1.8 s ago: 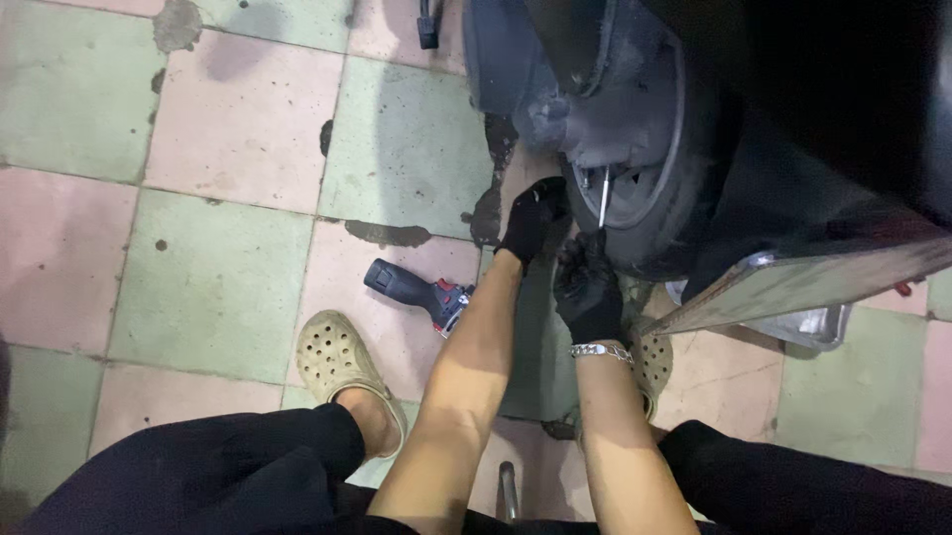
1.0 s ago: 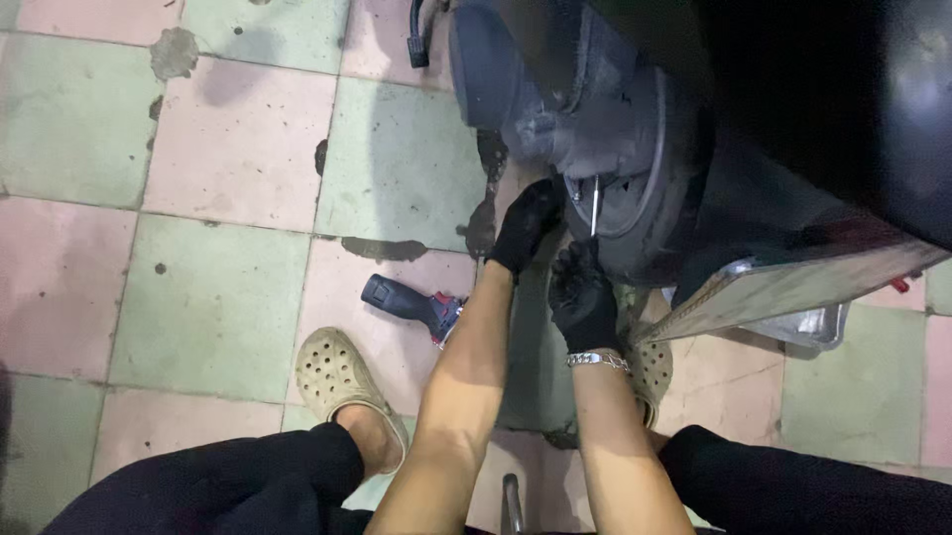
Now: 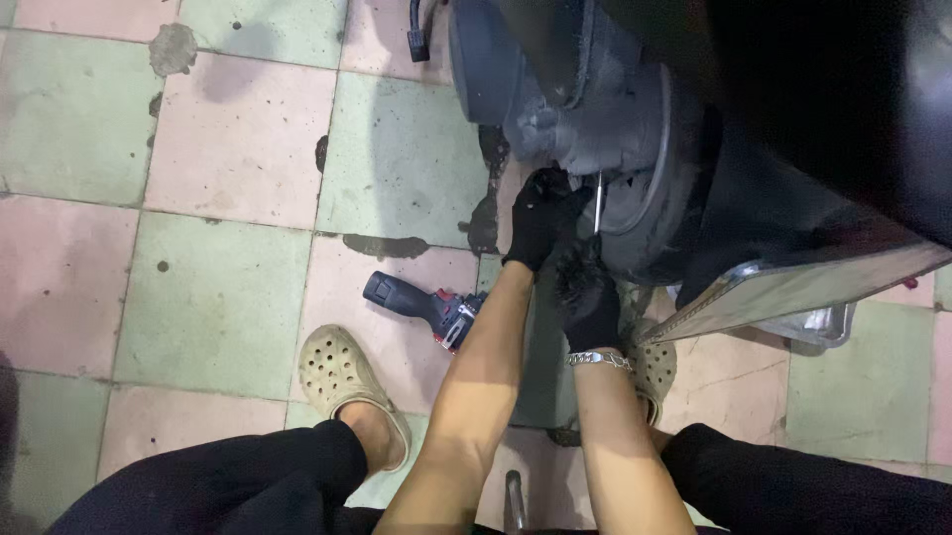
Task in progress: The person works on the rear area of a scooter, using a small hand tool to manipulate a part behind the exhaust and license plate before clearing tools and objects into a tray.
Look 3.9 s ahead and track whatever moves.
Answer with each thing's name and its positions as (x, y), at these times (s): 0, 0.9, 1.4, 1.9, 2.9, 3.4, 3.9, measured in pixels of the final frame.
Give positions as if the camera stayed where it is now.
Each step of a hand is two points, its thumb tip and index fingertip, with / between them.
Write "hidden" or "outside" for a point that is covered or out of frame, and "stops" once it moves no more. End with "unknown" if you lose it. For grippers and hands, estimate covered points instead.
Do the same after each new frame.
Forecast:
right hand: (595, 249)/(587, 242) (596, 237)/(584, 239) (591, 242)/(581, 244) (591, 241)/(585, 241) (626, 230)/(608, 213) (552, 244)/(574, 212) (539, 252)/(584, 203)

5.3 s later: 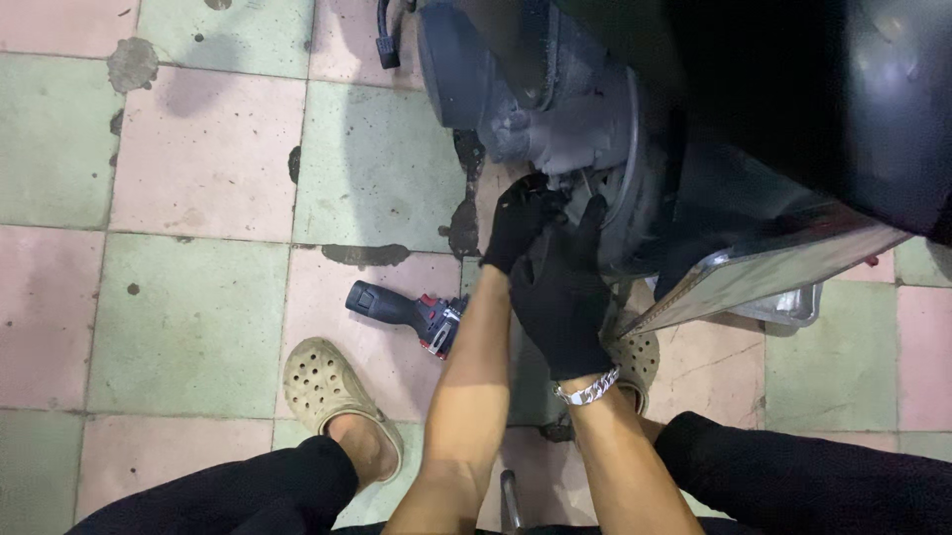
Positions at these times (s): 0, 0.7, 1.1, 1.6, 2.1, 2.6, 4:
left hand: (569, 193)/(548, 174) (570, 196)/(549, 176) (567, 194)/(557, 168) (565, 188)/(567, 180) (566, 196)/(562, 182) (571, 193)/(558, 174) (566, 204)/(564, 188)
right hand: (522, 259)/(553, 213) (520, 261)/(552, 203) (519, 260)/(543, 224) (517, 261)/(547, 222) (520, 261)/(550, 217) (519, 261)/(551, 215) (524, 259)/(532, 246)

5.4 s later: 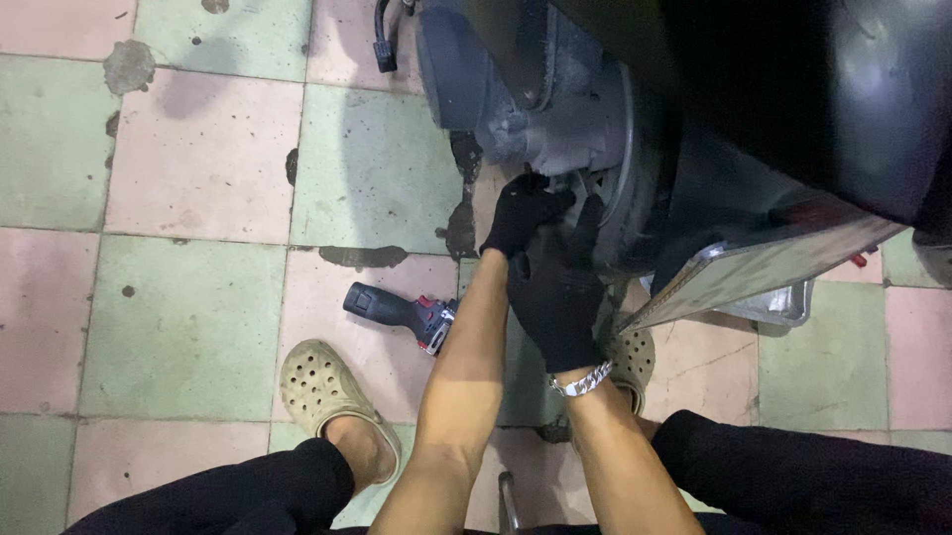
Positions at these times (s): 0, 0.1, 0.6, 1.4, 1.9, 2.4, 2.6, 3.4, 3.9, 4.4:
thin metal rod tool: hidden hidden hidden hidden hidden hidden hidden (516, 221) (543, 213) (555, 206)
left hand: (565, 196)/(548, 181) (562, 193)/(555, 183) (565, 198)/(546, 177) (558, 190)/(551, 176) (564, 192)/(549, 178) (545, 200)/(557, 199) (558, 196)/(550, 203) (518, 261)/(507, 267) (508, 194)/(520, 181) (526, 197)/(533, 172)
right hand: (521, 259)/(543, 229) (517, 257)/(534, 231) (520, 257)/(541, 223) (517, 258)/(547, 219) (519, 255)/(544, 224) (530, 248)/(551, 212) (521, 255)/(536, 234) (537, 280)/(550, 272) (535, 223)/(563, 202) (539, 183)/(555, 173)

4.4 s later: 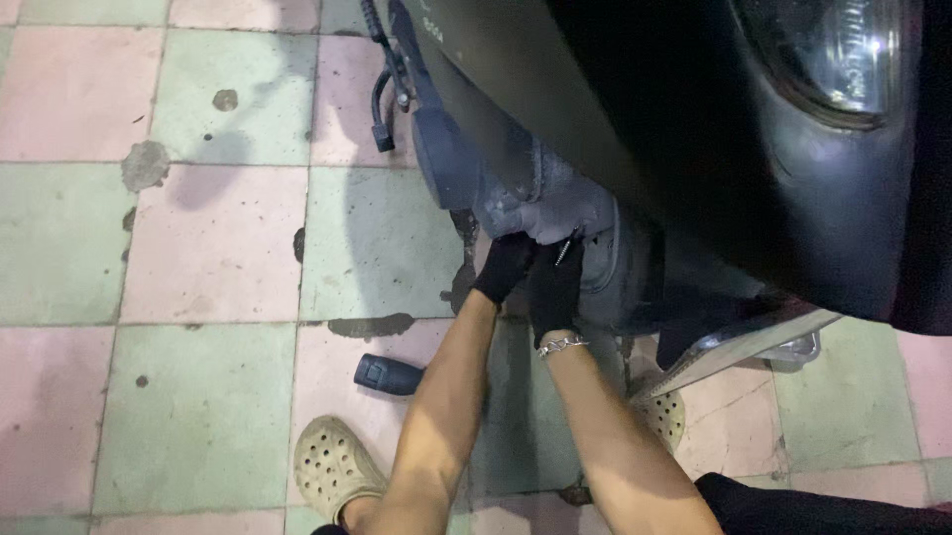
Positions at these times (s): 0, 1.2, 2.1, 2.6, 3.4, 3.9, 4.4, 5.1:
thin metal rod tool: (564, 251) (604, 357) (682, 235) stops
black and red cordless impact driver: (393, 376) (393, 376) (558, 438) (718, 355) (720, 277) (729, 290) (891, 366) (891, 366)
rectangular metal tray: (791, 351) (791, 351) (720, 305) (768, 245) (728, 221) stops
scooter exhaust muffler: hidden hidden (662, 200) (662, 200) (767, 97) (900, 127) stops
left hand: (535, 247)/(540, 223) (647, 393)/(644, 376) (518, 435)/(511, 417) (660, 374)/(650, 351) (643, 325)/(636, 304) (654, 315)/(634, 287) outside outside
right hand: (547, 240)/(563, 228) (663, 343)/(651, 339) (677, 351)/(660, 352) (744, 292)/(723, 299) (595, 150)/(650, 123) (655, 221)/(681, 187) (919, 518)/(892, 467) outside

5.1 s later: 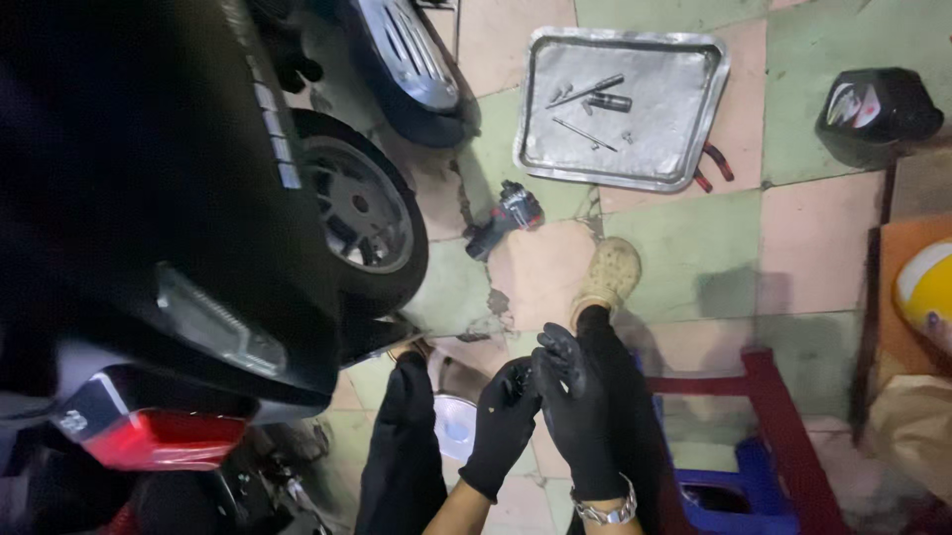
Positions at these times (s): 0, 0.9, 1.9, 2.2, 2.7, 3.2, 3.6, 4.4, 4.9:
left hand: (539, 385)/(541, 366) (358, 431)/(355, 415) (58, 196)/(67, 183) (9, 81)/(23, 77) outside outside outside outside outside
right hand: (537, 361)/(548, 330) (332, 432)/(346, 398) outside outside outside outside outside outside outside

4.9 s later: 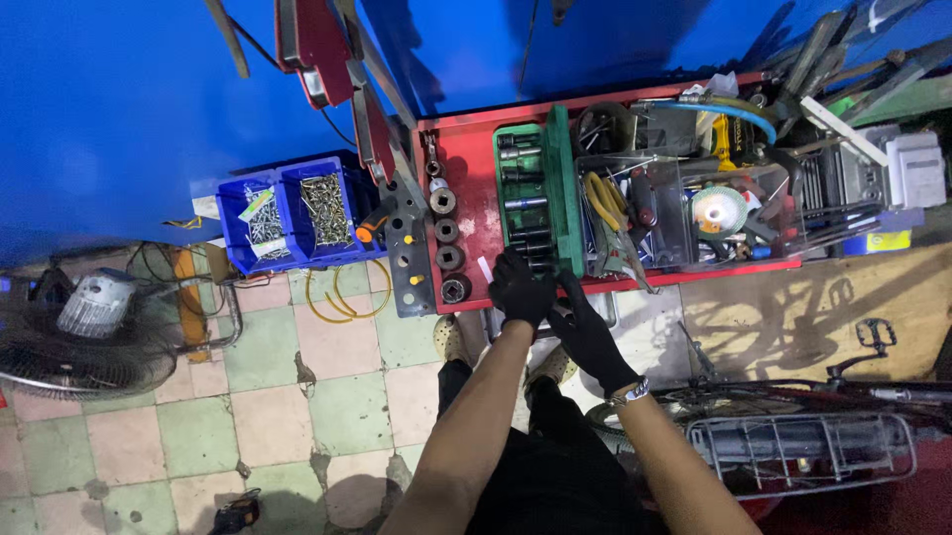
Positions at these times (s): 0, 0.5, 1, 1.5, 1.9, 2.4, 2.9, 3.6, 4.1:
green socket case: (537, 196) (584, 206) (688, 254) hidden hidden hidden hidden hidden hidden
metal socket bit: (533, 259) (506, 310) (468, 383) hidden hidden hidden hidden hidden hidden
left hand: (553, 275)/(508, 247) (570, 246)/(562, 248) (447, 388)/(450, 374) (7, 490)/(24, 470) outside outside outside outside outside
right hand: (548, 319)/(567, 273) (565, 311)/(578, 275) (490, 390)/(462, 391) (158, 371)/(169, 387) outside outside outside outside outside

